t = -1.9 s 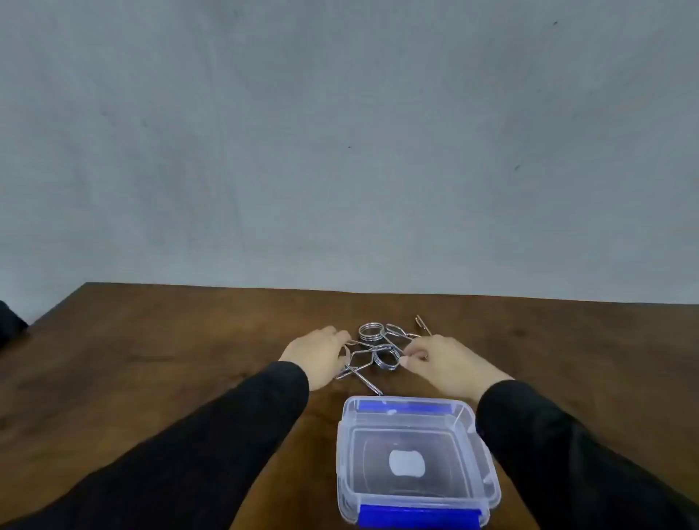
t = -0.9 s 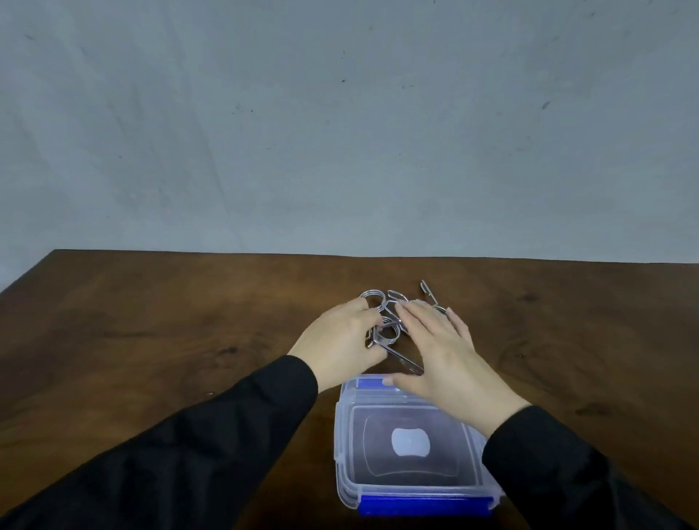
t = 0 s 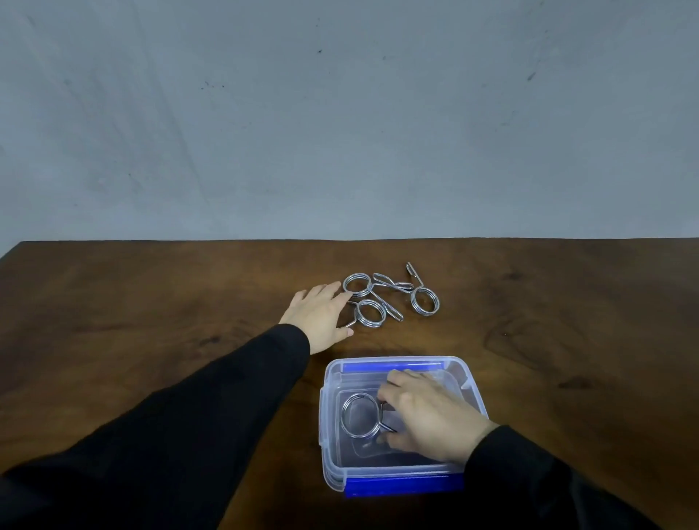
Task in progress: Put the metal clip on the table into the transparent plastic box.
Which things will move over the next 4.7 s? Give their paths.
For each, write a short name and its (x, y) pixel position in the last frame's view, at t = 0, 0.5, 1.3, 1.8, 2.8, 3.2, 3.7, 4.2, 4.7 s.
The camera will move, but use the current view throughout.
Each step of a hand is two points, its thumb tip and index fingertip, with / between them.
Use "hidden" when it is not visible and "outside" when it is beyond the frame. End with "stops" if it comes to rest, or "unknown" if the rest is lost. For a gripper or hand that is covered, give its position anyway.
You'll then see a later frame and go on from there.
metal spring clip: (362, 313) (356, 306) (408, 410) (403, 415) (413, 422) stops
metal spring clip: (370, 286) (370, 286) (370, 286) (371, 288) (361, 307) (376, 303) (387, 407) (372, 415) (376, 414)
left hand: (352, 326)/(350, 288) (352, 321)/(351, 292) (373, 328)/(365, 329) (356, 290)/(359, 270) (354, 300)/(345, 315) (378, 294)/(354, 308) (389, 355)/(375, 347) (371, 325)/(368, 332) (390, 298)/(399, 283)
right hand: (373, 434)/(373, 402) (396, 377)/(394, 373) (404, 430)/(405, 398) (396, 438)/(400, 401) (398, 375)/(402, 378) (406, 346)/(414, 304) (396, 413)/(390, 387) (377, 432)/(364, 388) (432, 354)/(426, 366)

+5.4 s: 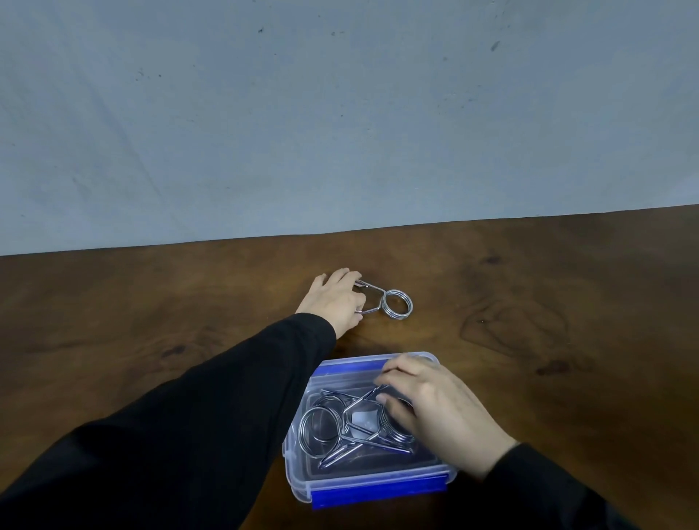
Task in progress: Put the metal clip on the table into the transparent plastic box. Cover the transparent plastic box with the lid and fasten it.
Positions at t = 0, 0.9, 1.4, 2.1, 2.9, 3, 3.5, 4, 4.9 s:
metal spring clip: (384, 301) (394, 416) (376, 360) (376, 360) (376, 360) (376, 360) (376, 360) hidden hidden
transparent plastic box with blue latches: (369, 428) (371, 431) (370, 430) (361, 354) (353, 369) (350, 368) (350, 371) (350, 371) (336, 353)
transparent plastic lid with label: (367, 424) (367, 424) (367, 424) (360, 360) (308, 260) (313, 257) (345, 296) (354, 343) (338, 332)
left hand: (360, 314)/(355, 316) (372, 442)/(359, 447) (310, 388)/(291, 353) (291, 342)/(297, 346) (254, 270)/(250, 254) (255, 273)/(255, 255) (270, 323)/(274, 303) (275, 394)/(297, 369) (285, 327)/(268, 316)
right hand: (379, 396)/(372, 386) (427, 382)/(416, 383) (435, 391)/(428, 393) (423, 324)/(420, 348) (415, 336)/(410, 359) (411, 335)/(403, 357) (430, 275)/(400, 298) (406, 338)/(413, 326) (390, 298)/(407, 291)

